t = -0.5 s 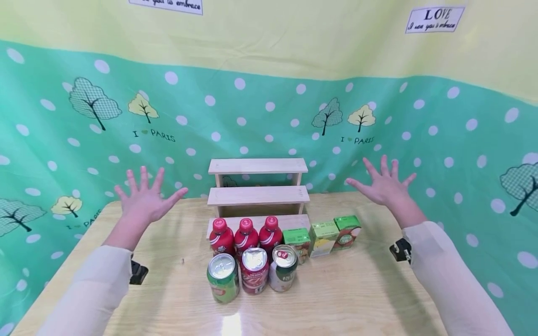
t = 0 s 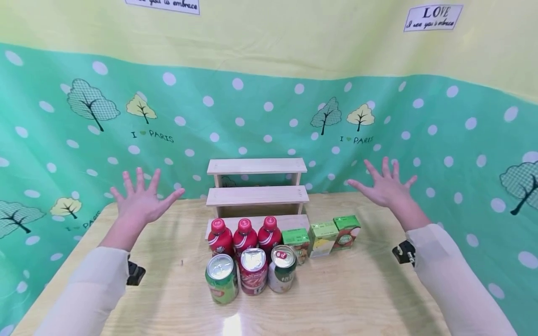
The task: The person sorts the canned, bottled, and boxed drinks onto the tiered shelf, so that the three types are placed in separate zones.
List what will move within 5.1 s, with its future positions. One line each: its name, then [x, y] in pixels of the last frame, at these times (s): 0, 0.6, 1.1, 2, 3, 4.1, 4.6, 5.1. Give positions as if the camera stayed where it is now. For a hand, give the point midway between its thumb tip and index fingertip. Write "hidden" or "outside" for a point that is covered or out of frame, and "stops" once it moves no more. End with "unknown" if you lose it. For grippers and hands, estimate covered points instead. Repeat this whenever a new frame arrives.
green juice carton with red apples: [346, 231] [346, 231] [346, 231] [346, 231] [346, 232] [351, 226] [353, 215] [348, 195]
left hand: [163, 180] [164, 179] [178, 182] [207, 193] [209, 193] unknown
right hand: [358, 169] [356, 175] [351, 189] [341, 224] [340, 225] [349, 215] [352, 204] [347, 182]

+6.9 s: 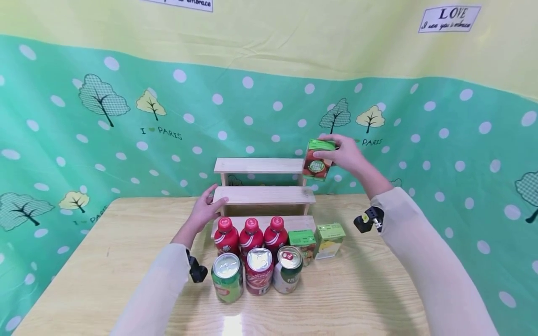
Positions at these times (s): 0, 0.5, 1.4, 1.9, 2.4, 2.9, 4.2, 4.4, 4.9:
green juice carton with red apples: [318, 160] [305, 157] [278, 153] [263, 152] [252, 151] [244, 152] stops
right hand: [313, 144] [299, 142] [271, 138] [256, 136] [244, 135] [236, 138] [239, 139] [239, 139] [245, 138]

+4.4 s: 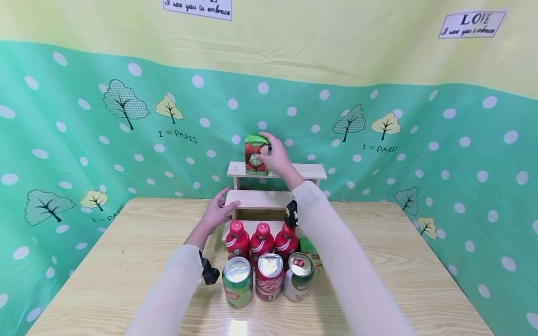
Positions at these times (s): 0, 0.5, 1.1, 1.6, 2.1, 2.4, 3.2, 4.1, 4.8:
right hand: [253, 143] [259, 142] [281, 144] [297, 157] [307, 176] [311, 191] [329, 218] [344, 240] [341, 243]

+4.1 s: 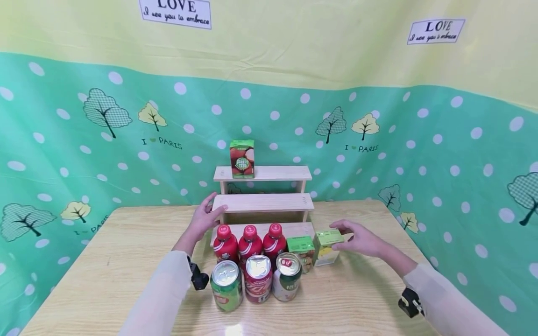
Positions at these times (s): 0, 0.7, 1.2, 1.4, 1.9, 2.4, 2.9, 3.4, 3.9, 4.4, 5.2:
pale green and yellow juice carton: [328, 247] [328, 248] [327, 248] [327, 248] [334, 241] [344, 233] [350, 217] [354, 199] [352, 183] [344, 177] [326, 168]
right hand: [330, 238] [327, 241] [327, 240] [327, 241] [338, 233] [349, 223] [356, 208] [361, 189] [358, 171] [349, 165] [329, 155]

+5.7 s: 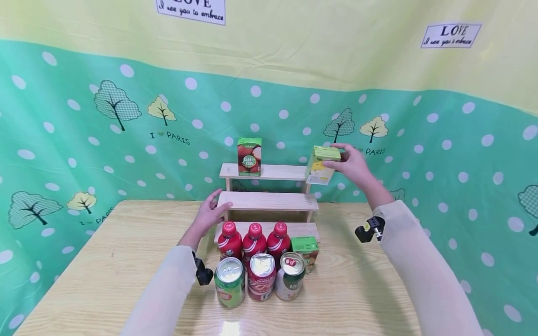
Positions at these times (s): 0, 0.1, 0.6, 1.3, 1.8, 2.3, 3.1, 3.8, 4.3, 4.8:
pale green and yellow juice carton: [323, 165] [320, 165] [310, 164] [299, 162] [293, 158] [288, 158] [275, 158] stops
right hand: [325, 153] [323, 153] [312, 151] [300, 148] [294, 145] [288, 144] [277, 144] stops

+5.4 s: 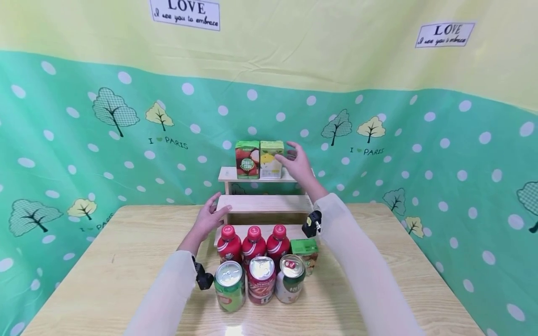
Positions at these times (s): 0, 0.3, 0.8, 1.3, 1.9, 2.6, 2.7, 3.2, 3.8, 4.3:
right hand: [279, 147] [281, 155] [283, 166] [285, 180] [298, 203] [306, 238] [307, 241] [306, 249] [306, 250] [311, 249]

